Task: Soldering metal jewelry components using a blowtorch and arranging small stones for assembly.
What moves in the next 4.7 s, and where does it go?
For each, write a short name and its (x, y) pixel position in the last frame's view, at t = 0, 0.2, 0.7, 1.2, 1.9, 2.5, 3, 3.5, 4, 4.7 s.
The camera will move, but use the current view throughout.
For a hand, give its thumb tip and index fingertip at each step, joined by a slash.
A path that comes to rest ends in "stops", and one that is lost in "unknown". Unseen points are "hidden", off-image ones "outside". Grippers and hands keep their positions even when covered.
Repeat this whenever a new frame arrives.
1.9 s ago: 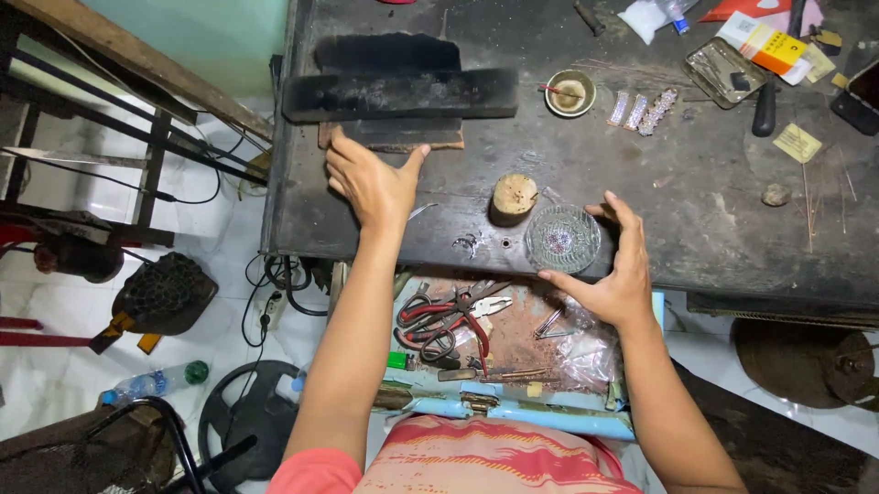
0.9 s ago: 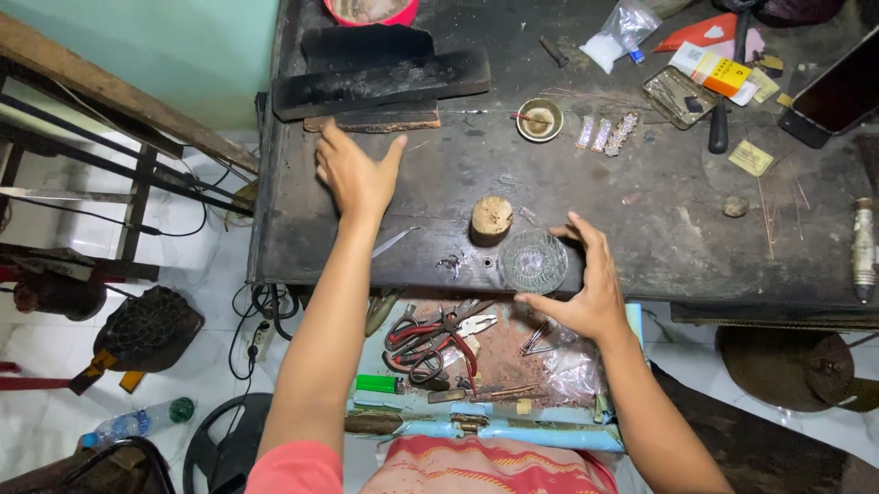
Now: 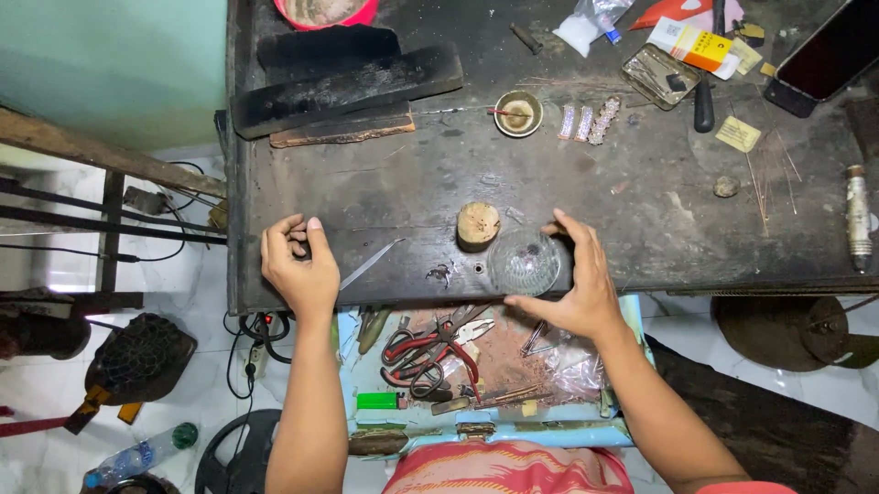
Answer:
patterned clear glass bowl: (523, 262) (533, 258) (527, 262) (527, 258) (536, 251) (523, 262) (530, 264) (534, 261) (532, 264) (540, 251)
right hand: (507, 302)/(553, 213) (509, 296)/(564, 208) (508, 299)/(558, 211) (507, 296)/(560, 211) (511, 286)/(572, 202) (505, 300)/(549, 213) (506, 302)/(552, 211) (507, 297)/(552, 212) (507, 300)/(553, 212) (513, 281)/(566, 202)

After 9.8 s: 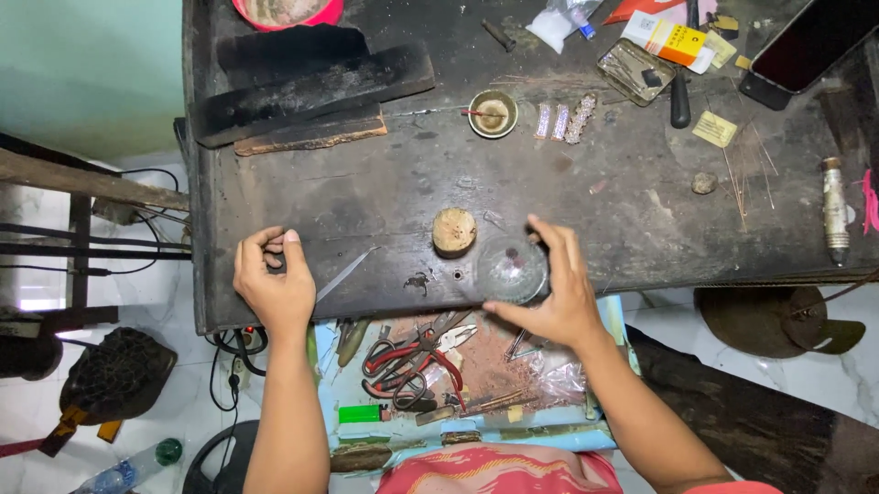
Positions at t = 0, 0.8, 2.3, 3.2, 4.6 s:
patterned clear glass bowl: (511, 269) (509, 264) (520, 259) (514, 264) (526, 248)
right hand: (485, 309)/(527, 217) (481, 300)/(527, 212) (491, 288)/(542, 209) (482, 298)/(534, 212) (494, 279)/(552, 201)

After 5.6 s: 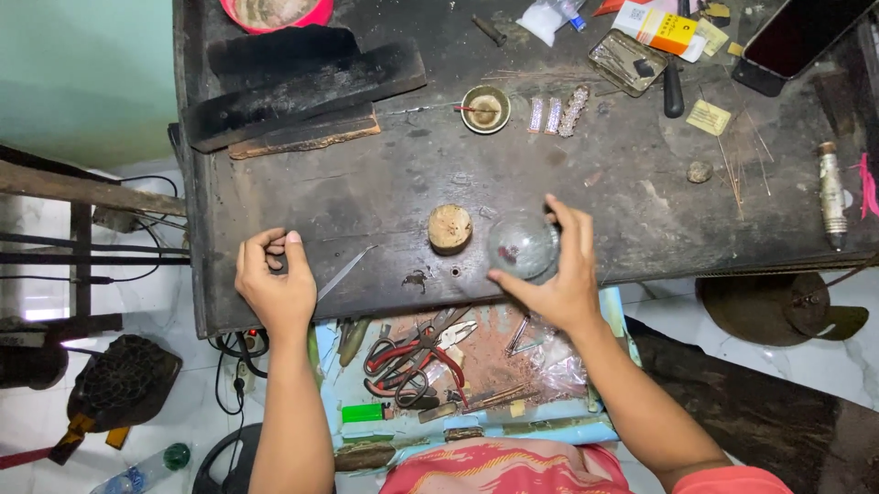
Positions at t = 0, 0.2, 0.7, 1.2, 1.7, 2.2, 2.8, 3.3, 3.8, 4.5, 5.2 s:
patterned clear glass bowl: (522, 244) (511, 260) (518, 253) (524, 250) (521, 241) (522, 240) (521, 246) (519, 244) (524, 242) (521, 244) (511, 251)
right hand: (491, 273)/(548, 197) (483, 296)/(530, 207) (488, 285)/(538, 201) (494, 278)/(550, 199) (491, 271)/(548, 194) (488, 268)/(545, 194) (488, 276)/(541, 195) (489, 274)/(542, 194) (493, 271)/(551, 195) (488, 273)/(543, 194) (483, 285)/(531, 201)

